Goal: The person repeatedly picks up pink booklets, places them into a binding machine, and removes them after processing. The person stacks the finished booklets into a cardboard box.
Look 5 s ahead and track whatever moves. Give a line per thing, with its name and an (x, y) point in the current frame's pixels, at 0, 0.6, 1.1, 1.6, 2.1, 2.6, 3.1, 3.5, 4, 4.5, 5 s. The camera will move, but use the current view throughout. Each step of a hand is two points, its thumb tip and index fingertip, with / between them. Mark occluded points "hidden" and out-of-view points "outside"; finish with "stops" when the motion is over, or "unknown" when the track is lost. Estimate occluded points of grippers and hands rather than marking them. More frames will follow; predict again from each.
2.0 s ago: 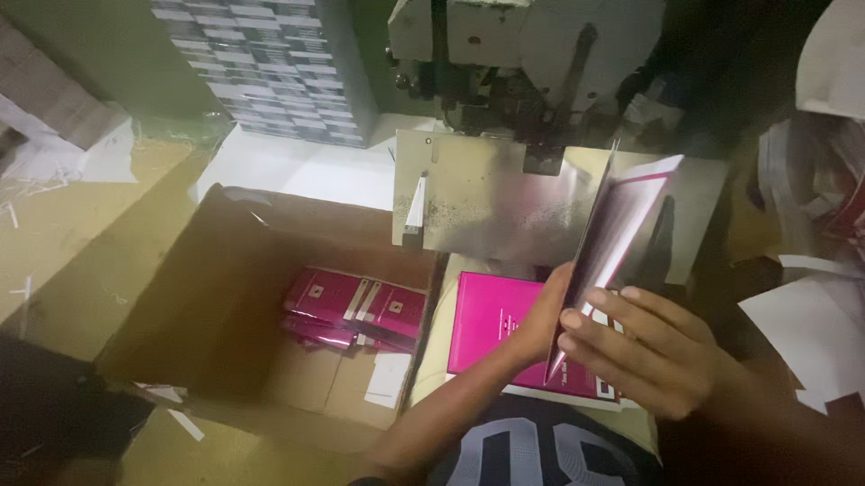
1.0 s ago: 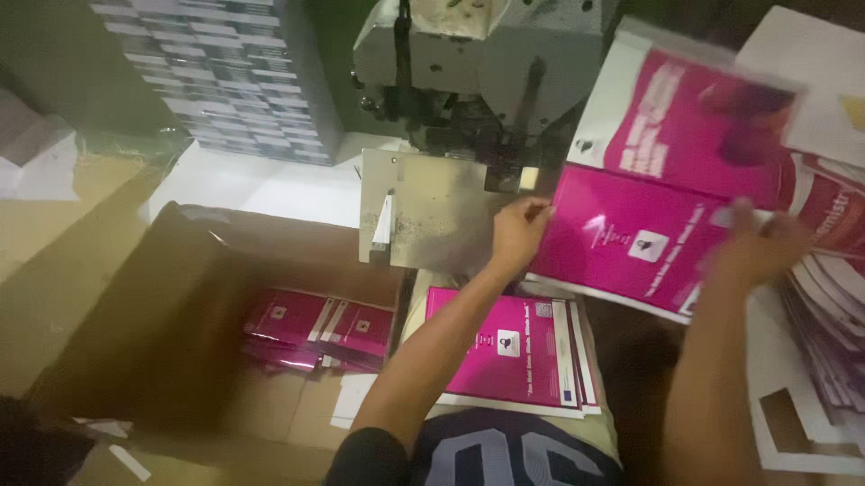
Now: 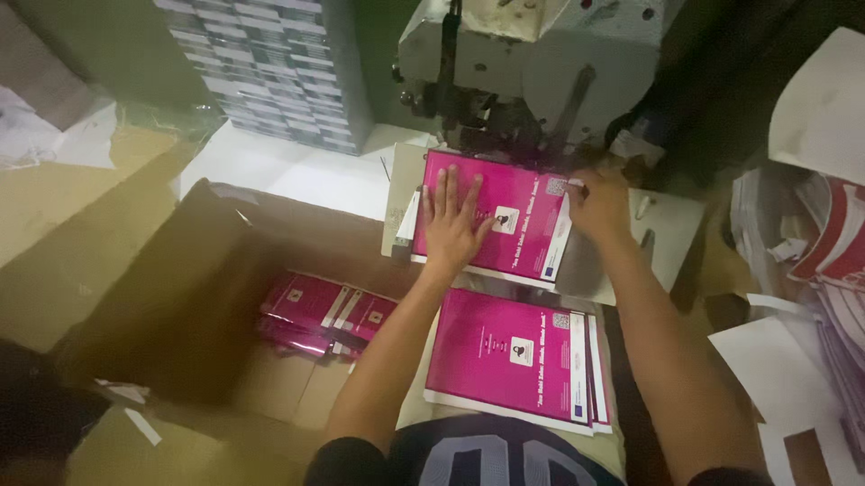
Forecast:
pink booklet: (495, 219) (563, 237) (566, 246) (299, 204) (380, 308) (385, 313) (396, 323) stops
pink booklet: (511, 352) (511, 352) (511, 352) (511, 352) (513, 359) (531, 330) (590, 286) (609, 293) (720, 179) (586, 240) (549, 233)
left hand: (497, 217)/(481, 177) (561, 244)/(552, 199) (530, 219)/(518, 185) (315, 271)/(292, 268) (376, 319)/(341, 314) (462, 315)/(468, 285) (582, 343)/(589, 303) (580, 300)/(585, 291) (565, 245)/(559, 230) (513, 214)/(500, 208) (497, 216)/(480, 191)
right hand: (573, 183)/(571, 178) (554, 180)/(563, 190) (555, 205)/(567, 195) (556, 333)/(544, 308) (565, 361)/(573, 320) (600, 302)/(599, 293) (569, 374)/(552, 360) (576, 393)/(557, 372) (809, 289)/outside (683, 208)/(690, 211) (636, 205)/(646, 199)

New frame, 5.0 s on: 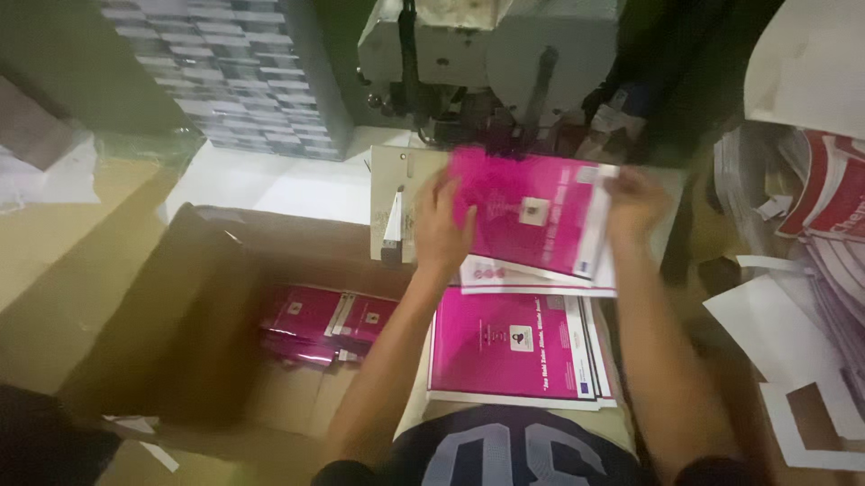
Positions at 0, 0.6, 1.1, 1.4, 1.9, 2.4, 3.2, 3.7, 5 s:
pink booklet: (531, 216) (669, 225) (588, 272) (603, 288) (632, 289) (628, 295) (630, 288) (633, 172) (484, 206)
left hand: (476, 205)/(456, 181) (603, 301)/(585, 215) (590, 309)/(597, 287) (590, 311)/(593, 281) (591, 314)/(593, 281) (591, 318)/(592, 307) (585, 321)/(579, 288) (566, 255)/(544, 225) (485, 207)/(464, 165)
right hand: (615, 178)/(624, 171) (732, 290)/(695, 286) (612, 382)/(579, 358) (599, 381)/(573, 367) (605, 381)/(580, 358) (582, 388)/(563, 364) (602, 389)/(587, 372) (725, 294)/(765, 298) (547, 163)/(551, 165)

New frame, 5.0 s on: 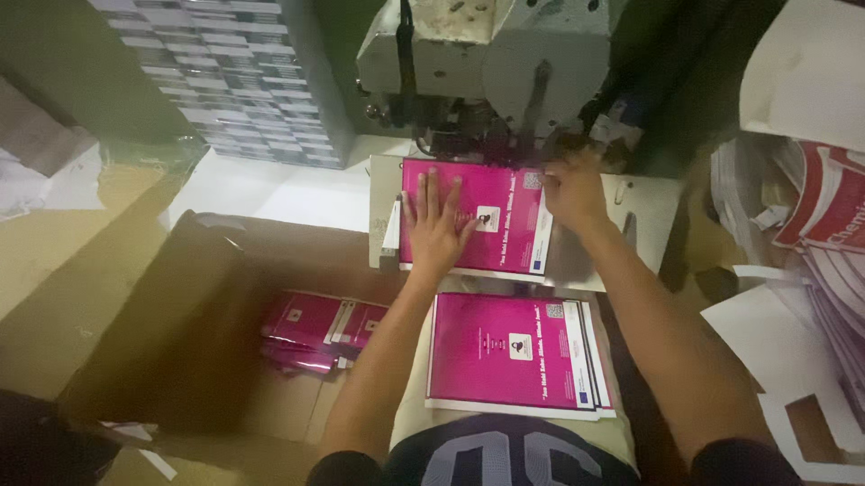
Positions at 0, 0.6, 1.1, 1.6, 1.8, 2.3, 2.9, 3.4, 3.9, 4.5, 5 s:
pink booklet: (477, 219) (539, 229) (544, 236) (329, 209) (250, 284) (370, 332) stops
pink booklet: (508, 350) (508, 350) (508, 350) (508, 350) (508, 350) (507, 348) (599, 257) (555, 273) (584, 276) (591, 265) (695, 181)
left hand: (481, 217)/(460, 176) (523, 232)/(510, 193) (520, 221)/(515, 194) (341, 260)/(319, 257) (280, 319)/(258, 321) (371, 300)/(361, 286) (559, 336)/(561, 276) (545, 282)/(564, 285) (554, 298)/(563, 278) (559, 317)/(522, 259) (568, 213)/(568, 211)
right hand: (543, 174)/(546, 175) (533, 173)/(547, 171) (540, 187)/(539, 182) (537, 321)/(520, 307) (560, 345)/(551, 308) (570, 344)/(572, 313) (561, 359)/(542, 350) (560, 378)/(531, 364) (572, 385)/(544, 361) (541, 394)/(572, 381) (795, 203)/(831, 214)

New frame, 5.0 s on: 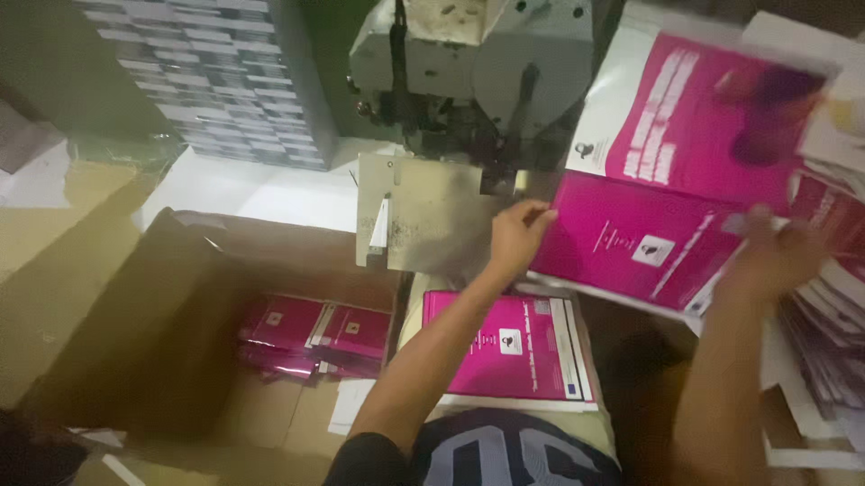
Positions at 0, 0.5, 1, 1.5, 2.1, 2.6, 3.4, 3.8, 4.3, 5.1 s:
pink booklet: (669, 182) (495, 218) (464, 218) (482, 220) (534, 227) (533, 225) (232, 269) (342, 318) (351, 324) (351, 324)
pink booklet: (503, 346) (503, 346) (503, 346) (503, 346) (503, 346) (503, 346) (503, 346) (503, 346) (503, 340) (568, 270)
left hand: (551, 213)/(551, 211) (455, 195)/(435, 176) (466, 213)/(447, 174) (482, 219)/(468, 178) (505, 220)/(508, 194) (504, 222)/(503, 196) (266, 314)/(235, 311) (324, 342)/(287, 350) (436, 289)/(446, 244) (556, 337)/(549, 274)
right hand: (758, 205)/(790, 216) (581, 180)/(583, 179) (534, 173)/(532, 170) (530, 172)/(536, 173) (525, 175)/(529, 184) (528, 181)/(530, 185) (536, 333)/(528, 303) (536, 340)/(544, 301) (576, 314)/(561, 302) (554, 359)/(523, 340)

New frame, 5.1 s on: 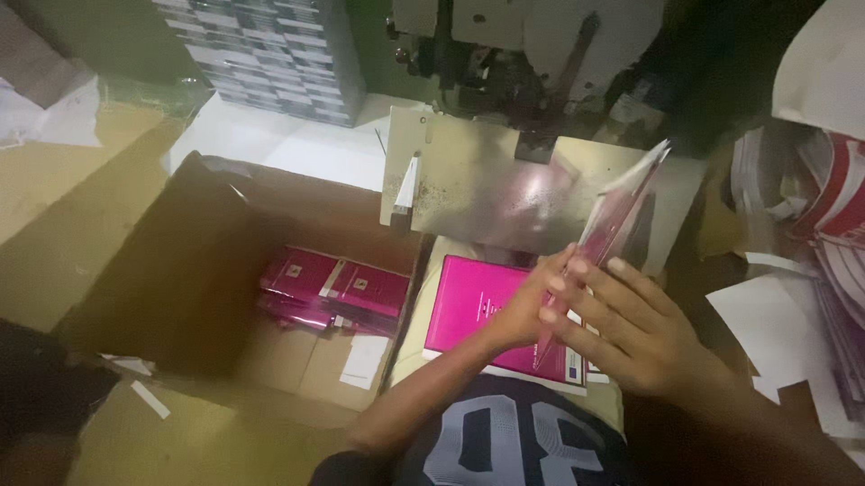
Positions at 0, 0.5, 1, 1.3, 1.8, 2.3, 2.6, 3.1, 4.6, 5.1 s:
pink booklet: (604, 243) (613, 247) (617, 242) (740, 128) (583, 201) (494, 182) (489, 185) (559, 197) (371, 284) (374, 289)
pink booklet: (484, 308) (484, 308) (484, 308) (484, 308) (484, 308) (484, 308) (484, 308) (484, 308) (505, 321) (522, 278)
left hand: (578, 313)/(577, 248) (578, 316)/(571, 248) (572, 291)/(541, 231) (568, 205)/(559, 181) (515, 173)/(503, 172) (498, 175)/(477, 132) (495, 178)/(477, 136) (553, 206)/(545, 163) (356, 307)/(348, 297) (465, 280)/(477, 250)
right hand: (579, 334)/(548, 312) (572, 345)/(554, 331) (563, 344)/(587, 339) (807, 229)/(863, 246) (687, 163)/(689, 173) (576, 137)/(584, 138) (568, 144)/(568, 142) (550, 144)/(559, 151) (557, 324)/(563, 285) (596, 266)/(590, 261)

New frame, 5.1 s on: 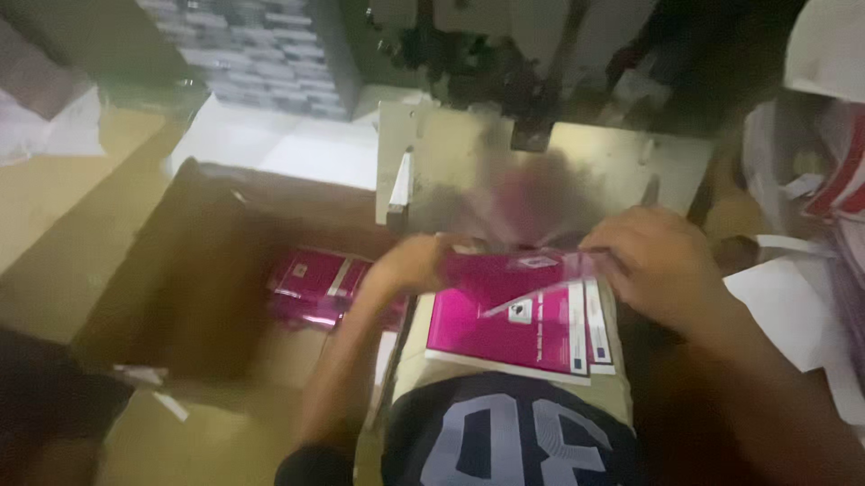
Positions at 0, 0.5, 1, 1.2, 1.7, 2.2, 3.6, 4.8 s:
pink booklet: (514, 274) (587, 230) (605, 237) (602, 220) (671, 191) (489, 173) (537, 181) (285, 209)
left hand: (459, 275)/(471, 244) (568, 290)/(569, 243) (551, 239)/(561, 267) (534, 247)/(541, 241) (582, 178)/(582, 175) (494, 162)/(466, 123) (532, 187)/(522, 142) (304, 254)/(273, 255)
right hand: (591, 258)/(585, 253) (568, 331)/(532, 318) (571, 341)/(553, 326) (560, 339)/(599, 329) (793, 168)/(823, 181) (576, 139)/(586, 137) (563, 123)/(566, 128) (547, 298)/(545, 269)

